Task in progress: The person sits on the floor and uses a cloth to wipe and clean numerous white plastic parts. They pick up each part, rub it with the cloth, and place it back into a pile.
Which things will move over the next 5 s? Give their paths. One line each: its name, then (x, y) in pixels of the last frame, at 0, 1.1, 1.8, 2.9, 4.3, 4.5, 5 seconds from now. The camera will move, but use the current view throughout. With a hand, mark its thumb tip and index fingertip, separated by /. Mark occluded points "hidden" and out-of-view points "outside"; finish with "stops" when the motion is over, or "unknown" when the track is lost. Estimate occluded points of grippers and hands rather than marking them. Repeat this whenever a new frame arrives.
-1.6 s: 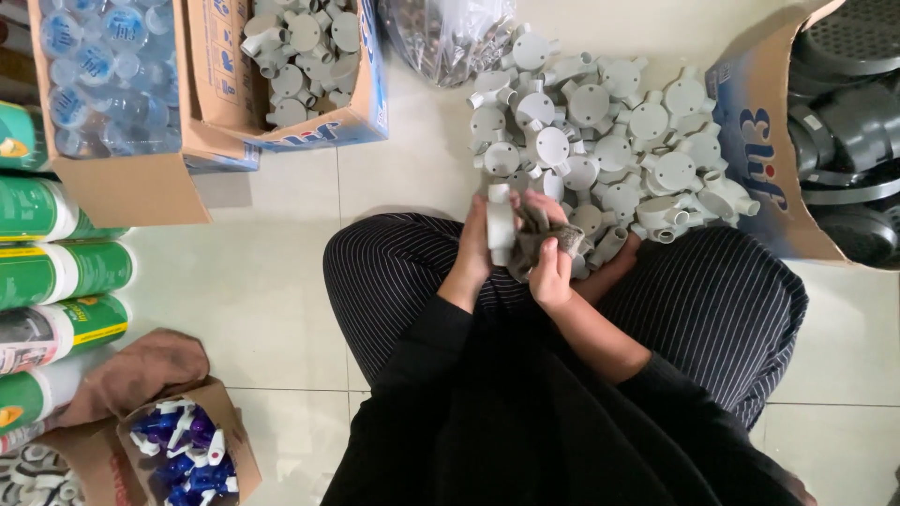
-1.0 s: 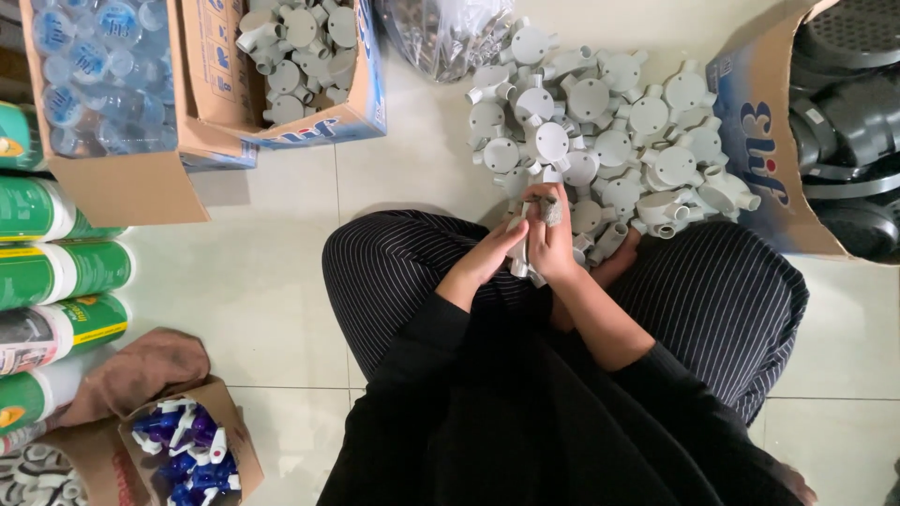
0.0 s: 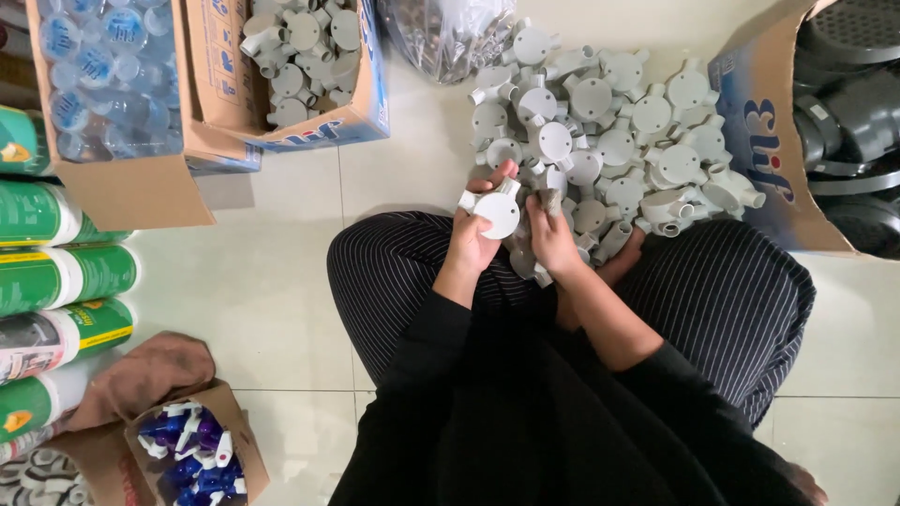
gray-brown cloth: (550, 205) (559, 212) (590, 195) (530, 203) (521, 205) (542, 204) (547, 184)
white round plastic junction box: (495, 214) (466, 185) hidden hidden hidden hidden hidden
white round plastic junction box: (526, 261) (526, 261) (531, 255) (524, 231) (510, 235) (512, 236) (516, 228)
left hand: (493, 222)/(483, 191) (432, 183)/(429, 168) (546, 242)/(516, 235) (539, 187)/(549, 172) (504, 176)/(512, 195) (511, 202)/(510, 213) (474, 181)/(521, 193)
right hand: (533, 199)/(526, 192) (553, 177)/(541, 200) (608, 161)/(581, 176) (519, 205)/(547, 159) (518, 217)/(537, 200) (518, 208)/(535, 198) (548, 202)/(541, 200)

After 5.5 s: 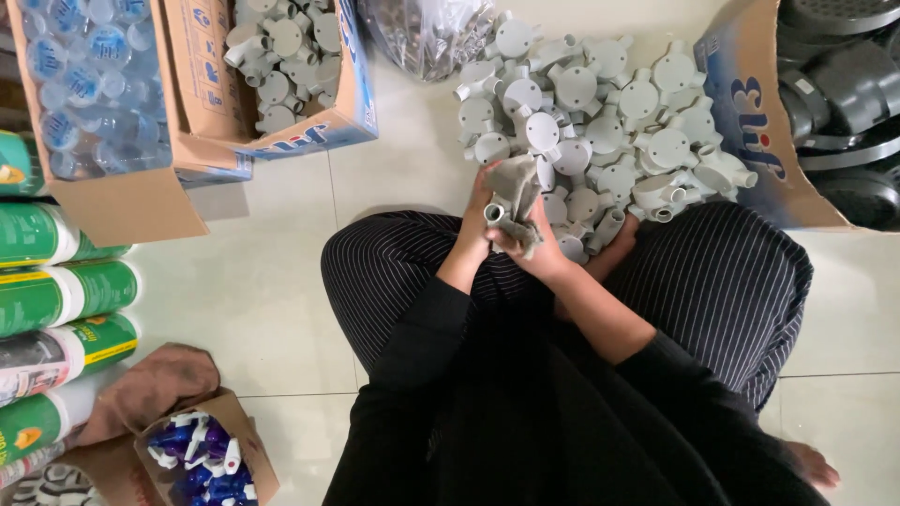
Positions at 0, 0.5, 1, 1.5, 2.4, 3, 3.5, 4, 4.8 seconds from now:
gray-brown cloth: (516, 197) (533, 191) (556, 182) (527, 190) (541, 195) (530, 194) (537, 173) (515, 191) (510, 244)
white round plastic junction box: (499, 215) (514, 197) (527, 204) (501, 189) (290, 73) hidden hidden hidden hidden
white round plastic junction box: (491, 148) (491, 148) (491, 148) (491, 148) (491, 148) (497, 149) (503, 179) (491, 202) (502, 218)
left hand: (491, 170)/(506, 162) (542, 210)/(534, 187) (542, 178)/(533, 174) (506, 167)/(508, 175) (320, 131)/(354, 66) (492, 167)/(472, 142) (510, 184)/(500, 181) (487, 197)/(482, 212) (496, 212)/(470, 229)
right hand: (490, 224)/(513, 176) (528, 207)/(544, 164) (547, 170)/(548, 180) (516, 210)/(517, 182) (582, 159)/(565, 169) (561, 156)/(554, 170) (541, 175)/(534, 150) (511, 202)/(503, 179) (492, 222)/(499, 216)

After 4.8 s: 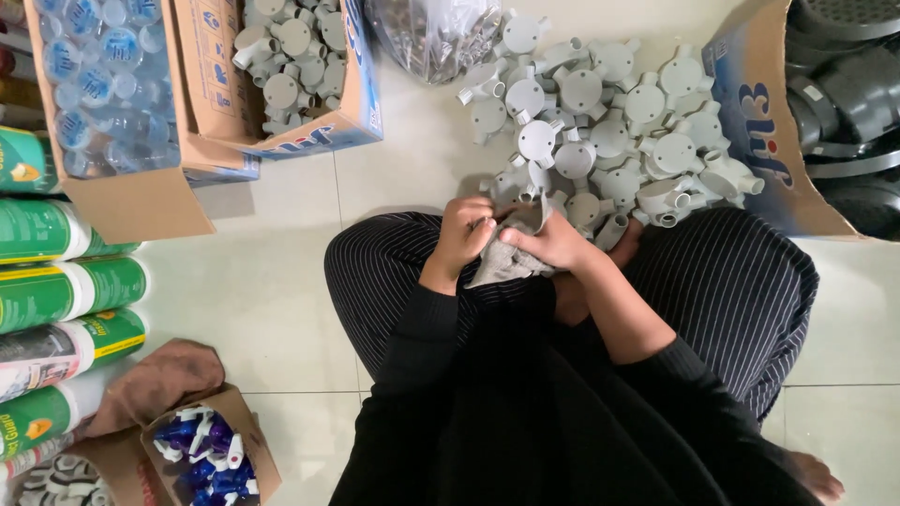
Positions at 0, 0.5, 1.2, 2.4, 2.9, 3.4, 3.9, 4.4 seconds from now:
gray-brown cloth: (512, 250) (534, 203) (539, 205) (493, 237) (513, 200) (530, 196) (546, 187) (533, 213)
white round plastic junction box: (503, 225) (498, 203) (503, 214) (472, 217) (492, 191) (517, 233) (533, 245) (507, 181)
left hand: (498, 219)/(472, 235) (505, 182)/(515, 192) (509, 192)/(500, 193) (438, 181)/(466, 163) (502, 168)/(502, 161) (526, 217)/(530, 211) (529, 234)/(532, 227) (499, 174)/(494, 156)
right hand: (494, 228)/(502, 222) (560, 173)/(559, 172) (516, 197)/(526, 183) (470, 271)/(488, 214) (481, 234)/(503, 185) (529, 203)/(515, 179) (531, 193)/(561, 221) (545, 181)/(540, 157)

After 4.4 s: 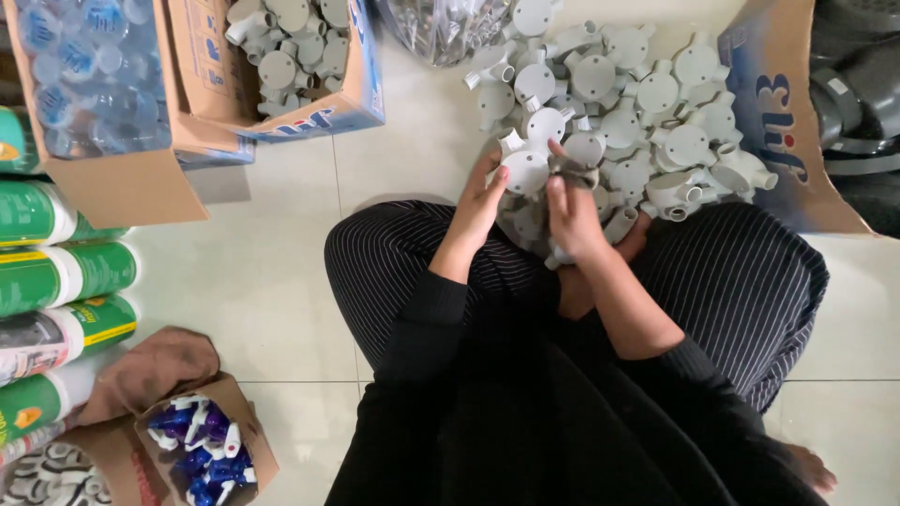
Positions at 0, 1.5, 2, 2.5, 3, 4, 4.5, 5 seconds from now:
gray-brown cloth: (548, 204) (599, 165) (527, 169) (584, 140) (552, 161) (583, 159) (578, 157) (518, 194)
white round plastic junction box: hidden (512, 179) (525, 197) (554, 185) (539, 215) (517, 164) (533, 187) (509, 203)
left hand: (517, 163)/(509, 142) (500, 192)/(489, 189) (520, 213)/(515, 207) (532, 193)/(523, 174) (526, 184)/(542, 192) (507, 162)/(518, 160) (526, 179)/(536, 185) (508, 168)/(523, 142)
right hand: (563, 171)/(557, 144) (630, 139)/(613, 123) (522, 187)/(539, 140) (577, 141)/(576, 159) (553, 178)/(558, 191) (580, 182)/(556, 155) (564, 182)/(566, 166) (531, 210)/(519, 161)

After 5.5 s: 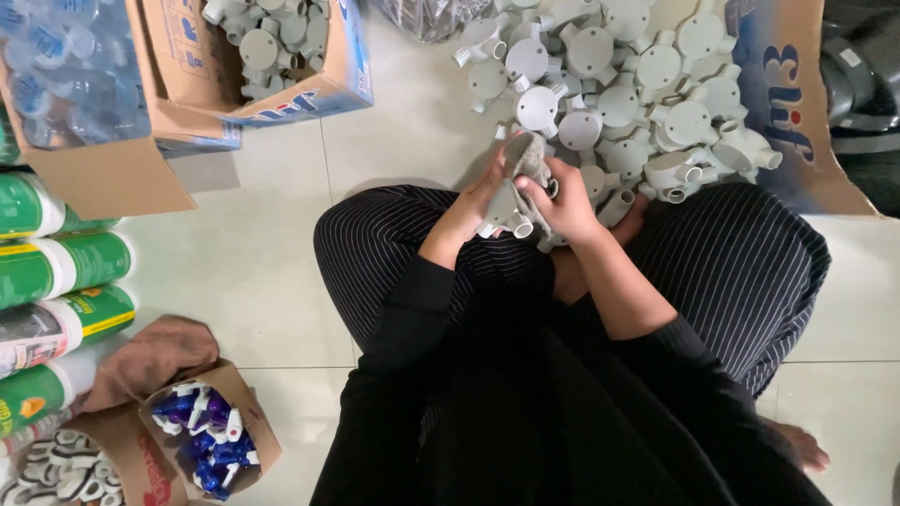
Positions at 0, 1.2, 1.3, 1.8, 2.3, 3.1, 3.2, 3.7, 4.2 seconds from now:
gray-brown cloth: (527, 166) (594, 139) (606, 123) (530, 153) (544, 148) (569, 129) (583, 129) (582, 135) (526, 170)
white round plastic junction box: (505, 208) (531, 171) (523, 165) (509, 169) (507, 150) (289, 26) (261, 21) hidden hidden
white round plastic junction box: hidden (520, 141) (520, 141) (520, 141) (520, 141) (520, 141) (520, 141) (524, 149) (499, 182)
left hand: (497, 164)/(507, 127) (538, 184)/(530, 154) (524, 173)/(517, 146) (515, 170)/(511, 156) (495, 160)/(518, 138) (361, 107)/(315, 69) (405, 111)/(361, 83) (508, 147)/(500, 134) (476, 154)/(505, 137)
right hand: (513, 187)/(532, 181) (608, 125)/(576, 123) (599, 130)/(568, 116) (547, 158)/(535, 134) (533, 145)/(527, 111) (586, 128)/(573, 121) (596, 127)/(588, 117) (593, 135)/(628, 95) (531, 191)/(512, 148)

